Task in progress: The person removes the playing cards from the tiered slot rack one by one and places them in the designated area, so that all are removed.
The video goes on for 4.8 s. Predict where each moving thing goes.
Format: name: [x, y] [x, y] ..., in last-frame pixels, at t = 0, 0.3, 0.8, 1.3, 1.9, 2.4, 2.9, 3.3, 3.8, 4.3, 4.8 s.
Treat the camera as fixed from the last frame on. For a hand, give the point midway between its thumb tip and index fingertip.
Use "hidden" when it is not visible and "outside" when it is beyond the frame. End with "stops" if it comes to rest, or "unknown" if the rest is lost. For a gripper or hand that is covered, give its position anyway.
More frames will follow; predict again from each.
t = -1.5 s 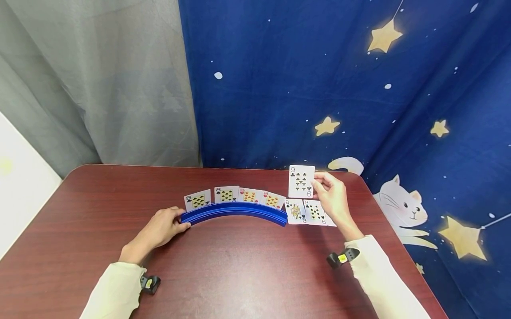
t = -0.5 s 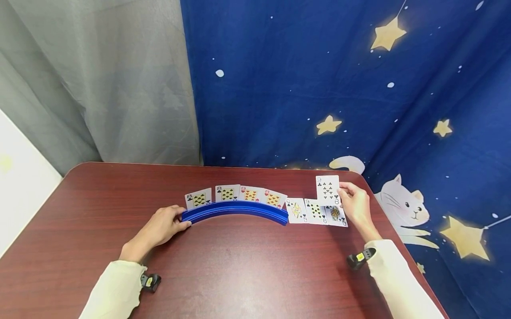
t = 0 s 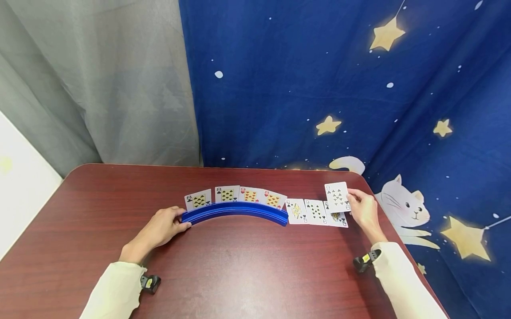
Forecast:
nine of clubs playing card: [338, 197] [343, 202] [350, 208] [356, 212] stops
right hand: [344, 192] [350, 197] [358, 204] [365, 208] [362, 212] [363, 212] [342, 197] [307, 199] [282, 206] [276, 205] [285, 198]

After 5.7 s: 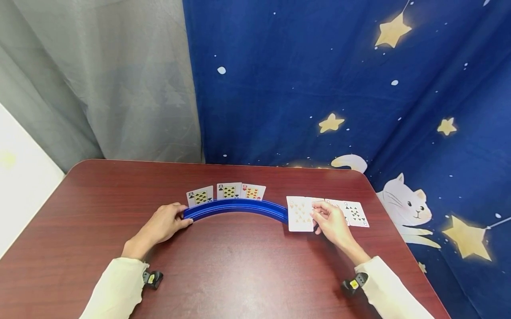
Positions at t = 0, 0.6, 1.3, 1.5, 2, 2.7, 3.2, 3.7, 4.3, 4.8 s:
eight of hearts playing card: [300, 214] [302, 229] [305, 241] stops
right hand: [306, 210] [306, 223] [308, 235] [308, 236] [309, 235] [307, 218] [283, 204] [262, 200] [258, 194] [263, 192]

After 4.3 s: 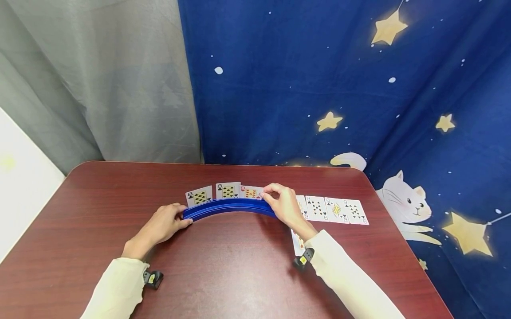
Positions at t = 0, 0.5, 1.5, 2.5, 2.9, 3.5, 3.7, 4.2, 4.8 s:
eight of diamonds playing card: [252, 194] [255, 191] [289, 203] [318, 229] [325, 235] [328, 239] stops
right hand: [257, 194] [262, 191] [294, 198] [322, 221] [330, 228] [333, 235] [334, 235] [337, 232] [321, 214]

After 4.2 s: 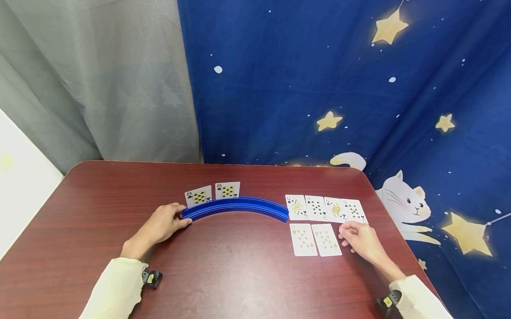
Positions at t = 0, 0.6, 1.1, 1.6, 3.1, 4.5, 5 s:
eight of spades playing card: [228, 191] [228, 191] [228, 191] [228, 191] [227, 192] [284, 206] [306, 216]
right hand: [337, 232] [320, 214] [293, 204] [267, 196] [233, 190] [289, 201] [310, 211]

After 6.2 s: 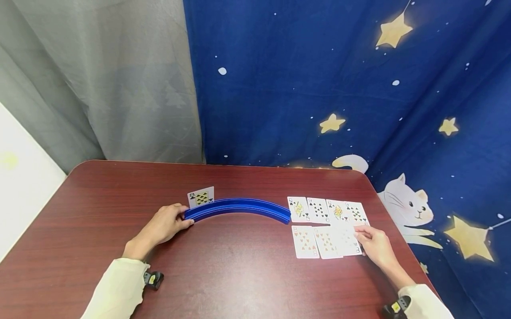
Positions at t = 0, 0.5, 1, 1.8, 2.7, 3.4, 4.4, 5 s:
right hand: [351, 233] [357, 237] [357, 237] [360, 237] [321, 213] [273, 201] [216, 196] [204, 198]

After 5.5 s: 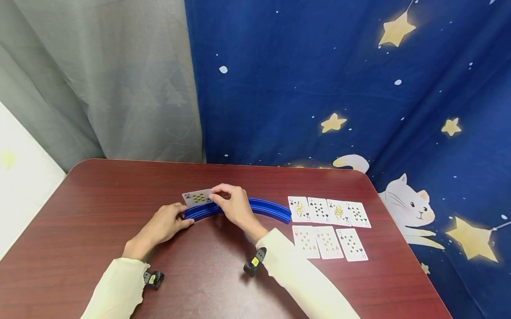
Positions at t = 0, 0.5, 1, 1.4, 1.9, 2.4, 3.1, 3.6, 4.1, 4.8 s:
eight of clubs playing card: [198, 198] [223, 194] [254, 197] [279, 204] [309, 210] [330, 218] [353, 227] [369, 233] [378, 239] [377, 247]
right hand: [204, 195] [228, 193] [260, 195] [284, 200] [315, 206] [336, 213] [359, 222] [375, 230] [385, 237] [384, 243]

